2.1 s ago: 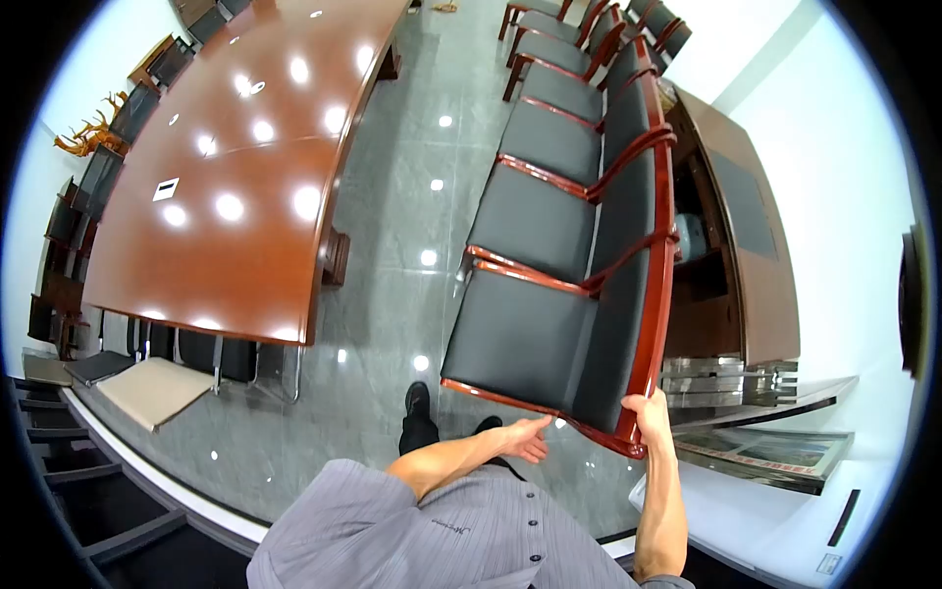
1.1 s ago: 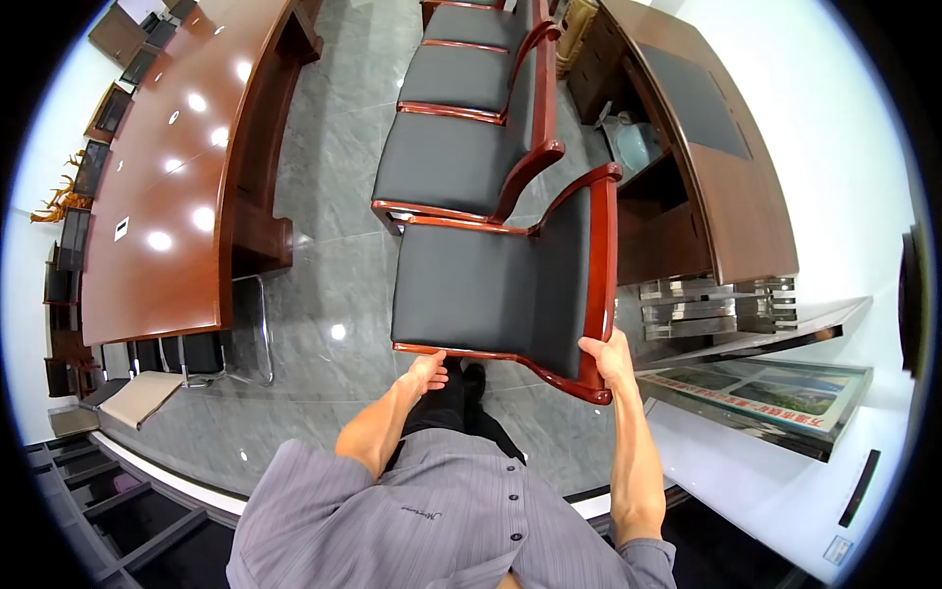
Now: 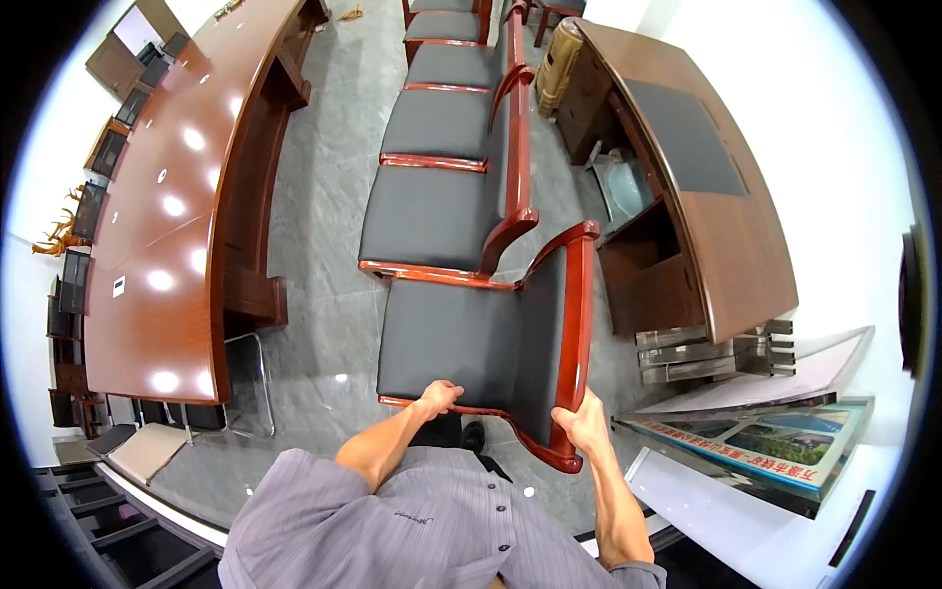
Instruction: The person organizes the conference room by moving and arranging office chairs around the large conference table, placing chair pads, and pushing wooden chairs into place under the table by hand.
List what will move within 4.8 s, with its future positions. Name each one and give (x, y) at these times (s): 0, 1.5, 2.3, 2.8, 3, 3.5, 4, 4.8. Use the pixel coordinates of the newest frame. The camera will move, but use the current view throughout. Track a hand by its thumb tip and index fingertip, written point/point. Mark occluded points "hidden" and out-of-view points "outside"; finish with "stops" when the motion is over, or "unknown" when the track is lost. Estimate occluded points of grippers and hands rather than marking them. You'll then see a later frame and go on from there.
red wooden chair with black padding: (478, 346) (492, 344) (484, 333) (427, 326) (407, 322) (333, 317) (292, 309) (288, 303)
left hand: (463, 389)/(459, 391) (588, 299)/(578, 291) (495, 411)/(484, 397) (449, 383)/(472, 396) (441, 378)/(463, 379) (350, 361)/(375, 359) (290, 347)/(306, 343) (290, 357)/(299, 350)
right hand: (561, 408)/(564, 386) (565, 392)/(568, 372) (564, 368)/(563, 353) (429, 380)/(427, 360) (380, 380)/(381, 356) (297, 350)/(300, 333) (253, 325)/(258, 310) (247, 325)/(256, 311)

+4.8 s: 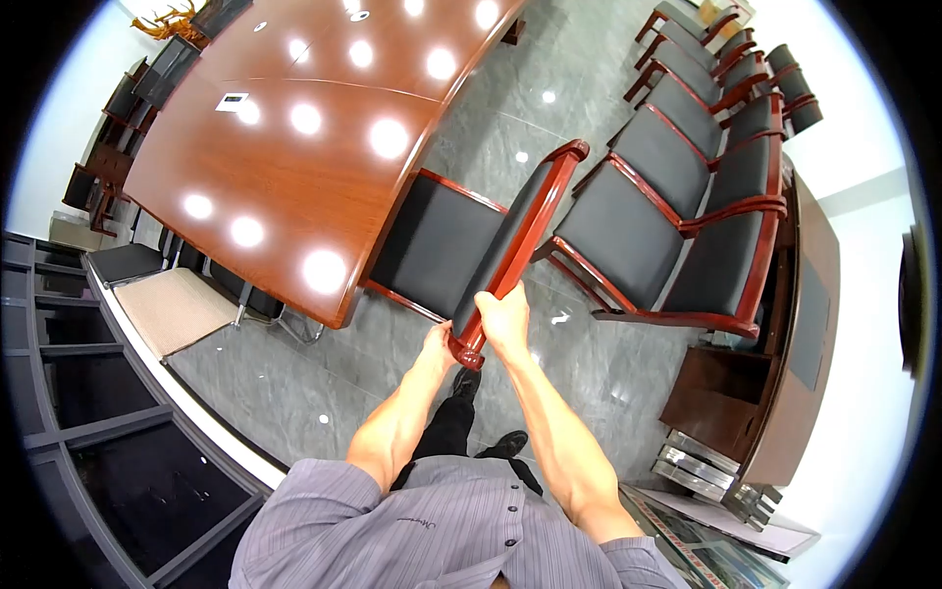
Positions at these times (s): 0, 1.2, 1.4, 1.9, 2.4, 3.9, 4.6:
red wooden chair with black padding: (655, 250) (655, 250) (670, 249) (657, 232) (654, 206) (668, 243) (660, 244)
left hand: (451, 318)/(464, 317) (596, 314)/(592, 321) (681, 320)/(669, 339) (671, 277)/(678, 291) (665, 251)/(671, 258) (586, 249)/(581, 254) (588, 231)/(584, 234)
right hand: (487, 295)/(499, 282) (765, 295)/(773, 295) (749, 277)/(743, 273) (740, 249)/(737, 240) (737, 187)/(731, 179) (751, 279)/(752, 275) (753, 275)/(754, 275)

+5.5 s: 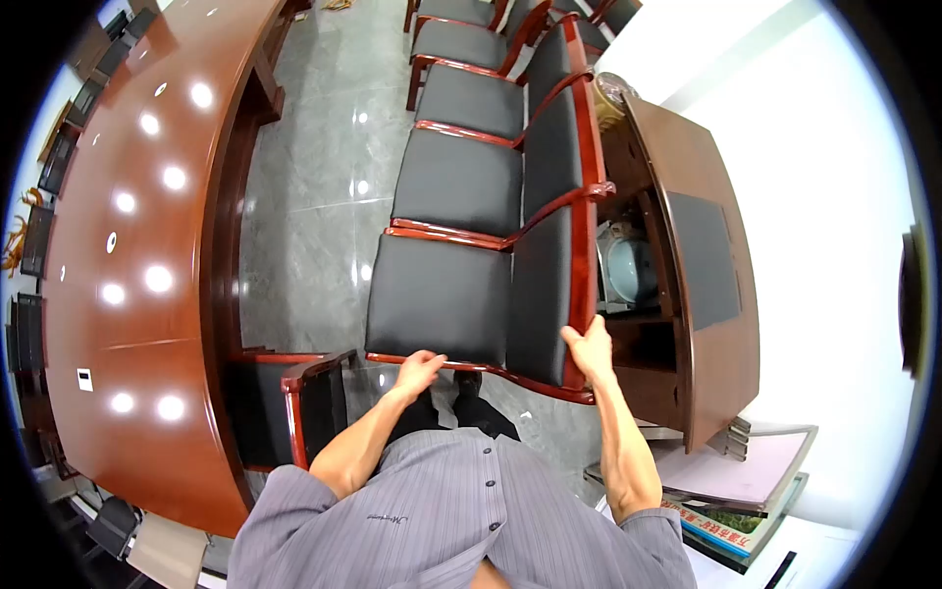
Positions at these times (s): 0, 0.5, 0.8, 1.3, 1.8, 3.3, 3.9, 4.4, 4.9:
red wooden chair with black padding: (478, 302) (512, 295) (560, 267) (560, 270) (558, 279) (546, 316) (447, 335) (385, 298) (297, 278)
red wooden chair with black padding: (493, 184) (493, 184) (493, 184) (489, 177) (515, 177) (500, 191) stops
left hand: (443, 357)/(439, 361) (581, 309)/(568, 268) (581, 306)/(571, 277) (578, 305)/(566, 286) (581, 322)/(572, 302) (554, 421)/(538, 414) (429, 453)/(414, 444) (451, 341)/(442, 334) (341, 370)/(329, 360)
right hand: (568, 328)/(588, 324) (576, 362)/(568, 349) (631, 213)/(635, 186) (579, 165)/(585, 171) (610, 171)/(606, 171) (590, 240)/(586, 246) (521, 246)/(508, 252) (464, 131)/(457, 139) (379, 159)/(371, 167)

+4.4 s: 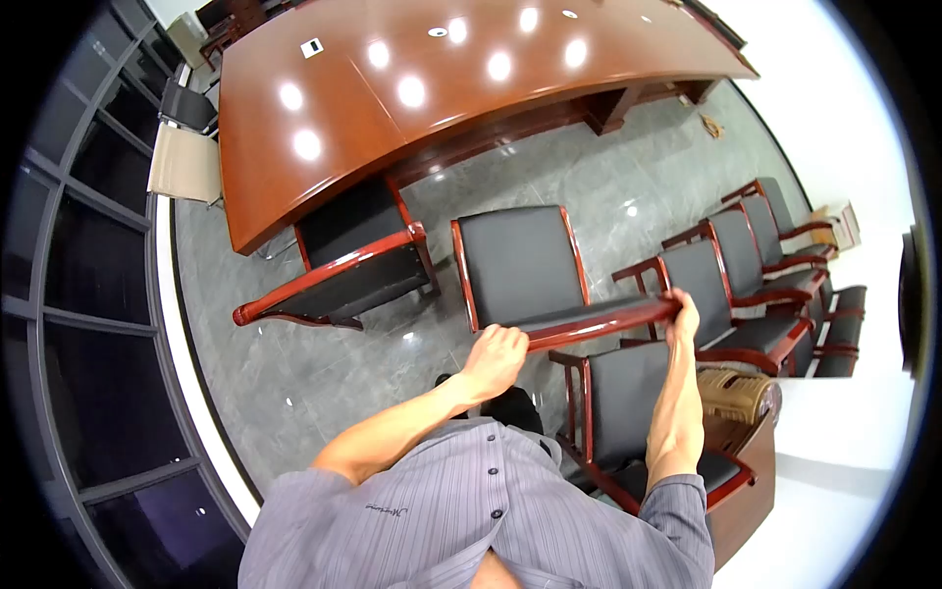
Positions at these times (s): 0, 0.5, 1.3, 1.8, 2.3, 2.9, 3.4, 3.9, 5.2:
red wooden chair with black padding: (530, 287) (515, 206) (532, 166) (521, 158) (509, 157) (492, 152) (473, 172) (469, 178) (488, 181)
left hand: (516, 359)/(519, 349) (450, 274)/(454, 261) (449, 247)/(436, 217) (453, 225)/(447, 207) (459, 222)/(449, 203) (370, 264)/(356, 249) (367, 260)/(352, 255) (389, 261)/(373, 255) (464, 221)/(452, 203)
right hand: (680, 291)/(671, 289) (627, 233)/(617, 230) (611, 187)/(601, 188) (608, 166)/(597, 170) (608, 153)/(596, 155) (485, 201)/(480, 167) (417, 237)/(414, 221) (440, 228)/(433, 215) (561, 162)/(561, 164)

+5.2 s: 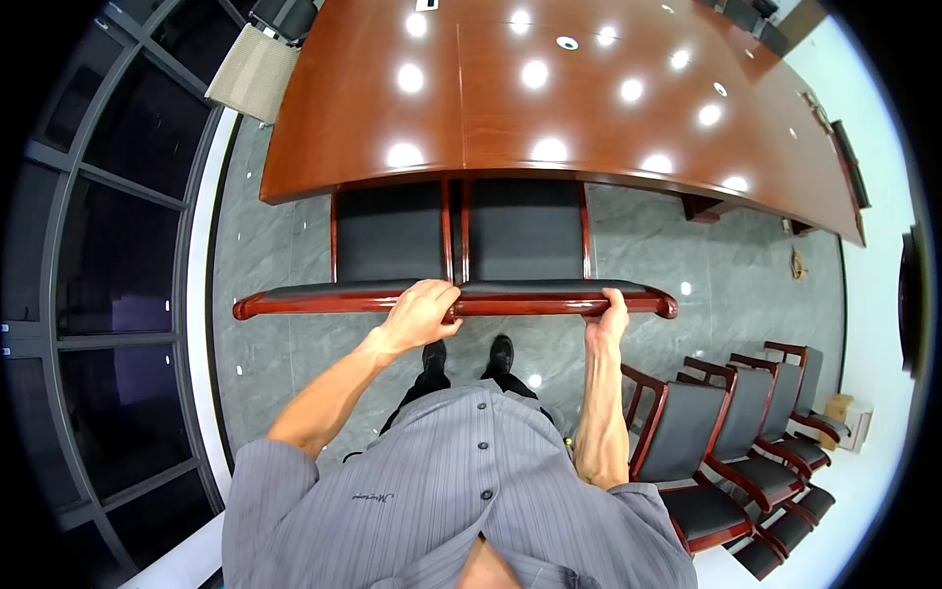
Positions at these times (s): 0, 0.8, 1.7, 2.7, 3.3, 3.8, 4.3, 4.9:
red wooden chair with black padding: (527, 256) (519, 250) (515, 253) (516, 250) (551, 258) stops
red wooden chair with black padding: (680, 449) (680, 449) (680, 449) (680, 449) (680, 449) (680, 449) (680, 449) (696, 467)
left hand: (457, 320)/(455, 296) (453, 305)/(451, 290) (440, 315)/(449, 285) (438, 328)/(446, 282) (391, 312)/(386, 290) (452, 341)/(457, 319) (521, 424)/(523, 409) (605, 389)/(604, 378)
right hand: (607, 287)/(606, 287) (599, 279)/(591, 279) (574, 282)/(569, 283) (575, 277)/(560, 284) (493, 353)/(498, 351) (515, 478)/(514, 479) (564, 526)/(560, 524) (694, 547)/(686, 550)

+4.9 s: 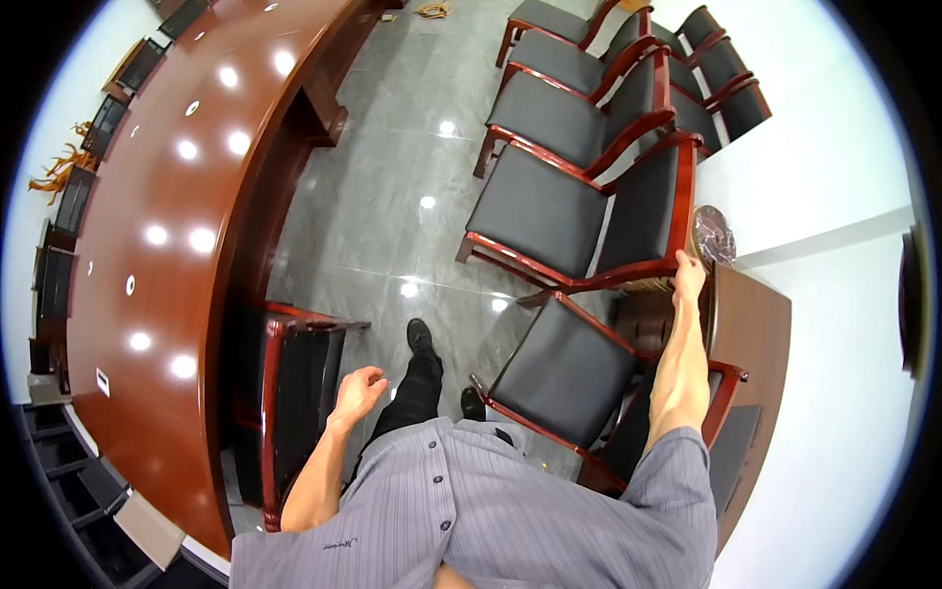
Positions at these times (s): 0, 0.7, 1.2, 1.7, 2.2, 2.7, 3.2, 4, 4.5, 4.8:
red wooden chair with black padding: (577, 214) (577, 227) (587, 225) (568, 177) (460, 138) (316, 180) (288, 174) (278, 194) (268, 204) (264, 204)
left hand: (383, 382)/(378, 373) (509, 288)/(509, 282) (552, 278)/(548, 275) (608, 249)/(592, 203) (506, 193)/(489, 153) (347, 220)/(326, 197) (305, 241)/(271, 232) (284, 261)/(284, 255) (290, 266)/(287, 262) (288, 270)/(272, 265)
right hand: (679, 250)/(681, 255) (667, 289)/(664, 292) (679, 223)/(673, 222) (636, 157)/(632, 156) (526, 80)/(523, 81) (361, 123)/(360, 124) (349, 122)/(354, 138) (342, 99)/(341, 107) (322, 103)/(321, 111) (319, 102)/(319, 111)

